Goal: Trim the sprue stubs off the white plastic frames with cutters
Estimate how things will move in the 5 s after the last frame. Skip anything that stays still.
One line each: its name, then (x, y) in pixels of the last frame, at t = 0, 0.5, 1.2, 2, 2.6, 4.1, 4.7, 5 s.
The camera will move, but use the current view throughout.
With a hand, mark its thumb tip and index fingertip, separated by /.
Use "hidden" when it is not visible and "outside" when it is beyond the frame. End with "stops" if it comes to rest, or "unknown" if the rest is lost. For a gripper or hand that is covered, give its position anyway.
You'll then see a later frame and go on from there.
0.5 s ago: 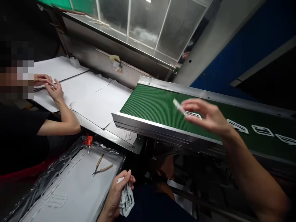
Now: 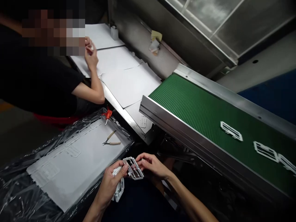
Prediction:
wire cutters with tan handles: (110, 140) (109, 140) (130, 140) (182, 176) (188, 189) (202, 203) (205, 204) (203, 205)
stack of white plastic frames: (118, 185) (95, 190) (106, 180) (151, 179) (164, 177) (174, 181) (173, 183) (172, 184)
white plastic frame: (133, 168) (108, 170) (118, 162) (161, 185) (168, 192) (172, 201) (171, 204) (171, 206)
left hand: (128, 165)/(128, 171) (102, 168)/(101, 175) (113, 158)/(110, 165) (164, 176)/(158, 180) (176, 181)/(172, 181) (184, 186)/(175, 188) (183, 189)/(174, 190) (183, 192)/(174, 192)
right hand: (139, 162)/(135, 162) (113, 148)/(107, 136) (126, 144)/(125, 145) (168, 183)/(168, 175) (170, 194)/(172, 181) (193, 211)/(188, 192) (199, 212)/(196, 201) (197, 211)/(196, 204)

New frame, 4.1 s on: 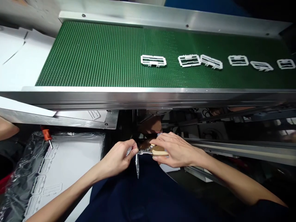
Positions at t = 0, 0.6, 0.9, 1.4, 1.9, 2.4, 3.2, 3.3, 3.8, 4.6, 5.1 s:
wire cutters with tan handles: (154, 150) (153, 151) (153, 152) (160, 147) (163, 151) (164, 154) (187, 154) (191, 154) (207, 153) (190, 152) (193, 155)
stack of white plastic frames: (129, 150) (131, 152) (132, 153) (129, 164) (133, 163) (135, 163) (155, 148) (157, 146) (168, 138) (161, 142) (155, 143)
white plastic frame: (137, 165) (139, 168) (139, 169) (141, 166) (137, 162) (139, 163) (161, 148) (163, 146) (175, 137) (168, 140) (169, 140)
left hand: (139, 148)/(135, 154) (141, 150)/(136, 156) (142, 152)/(137, 157) (144, 161)/(145, 149) (142, 143)/(149, 148) (143, 145)/(151, 150) (171, 137)/(170, 137) unknown
right hand: (156, 158)/(151, 145) (158, 156)/(157, 148) (159, 155)/(159, 149) (164, 151)/(163, 148) (165, 156)/(160, 144) (165, 158)/(161, 149) (163, 141)/(163, 138) unknown

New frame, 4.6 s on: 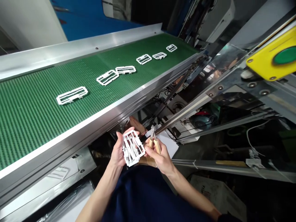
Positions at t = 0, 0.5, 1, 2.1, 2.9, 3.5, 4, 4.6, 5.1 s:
wire cutters with tan handles: (154, 141) (157, 142) (144, 149) (60, 94) (138, 140) (144, 139) (144, 140) (142, 144) (139, 149)
stack of white plastic frames: (131, 151) (127, 155) (126, 153) (107, 199) (108, 185) (121, 178) (116, 160) (112, 163) (115, 159)
white plastic frame: (135, 146) (136, 144) (126, 153) hidden hidden hidden hidden hidden hidden
white plastic frame: (72, 95) (72, 95) (72, 95) (63, 99) (119, 159) (132, 154) (134, 156) (134, 161) (133, 167)
left hand: (120, 132)/(133, 128) (114, 134)/(131, 131) (112, 135)/(128, 134) (101, 176)/(108, 179) (113, 162)/(114, 168) (124, 156)/(125, 160) (129, 145)/(128, 149) (127, 150)/(127, 154) (126, 157)/(126, 163)
right hand: (147, 148)/(147, 142) (147, 151)/(149, 142) (136, 158)/(139, 151) (69, 102)/(65, 92) (130, 155)/(131, 145) (136, 148)/(138, 145) (137, 152)/(139, 147) (137, 155)/(138, 151) (135, 161)/(137, 157)

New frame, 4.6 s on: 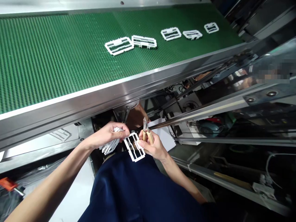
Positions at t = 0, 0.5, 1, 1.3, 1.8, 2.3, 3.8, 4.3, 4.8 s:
wire cutters with tan handles: (147, 132) (142, 136) (137, 143) (137, 145) (133, 150) (138, 158) (143, 155) (197, 129) (232, 138)
stack of white plastic frames: (111, 142) (115, 139) (112, 150) (108, 160) (105, 168) (111, 165) (113, 170) hidden hidden
white plastic frame: (134, 147) (132, 153) (129, 161) (128, 164) (129, 169) (126, 165) (125, 174) hidden hidden
left hand: (130, 134)/(129, 138) (127, 141)/(125, 147) (122, 149)/(118, 155) (122, 149)/(120, 155) (120, 156)/(119, 163) (125, 152)/(126, 159) (128, 156)/(125, 163) unknown
right hand: (139, 142)/(141, 138) (136, 147)/(138, 143) (132, 155)/(134, 151) (131, 158)/(133, 154) (129, 161)/(129, 157) (129, 173)/(131, 167) (152, 152)/(150, 151) (197, 137)/(199, 129) (225, 139)/(226, 133)

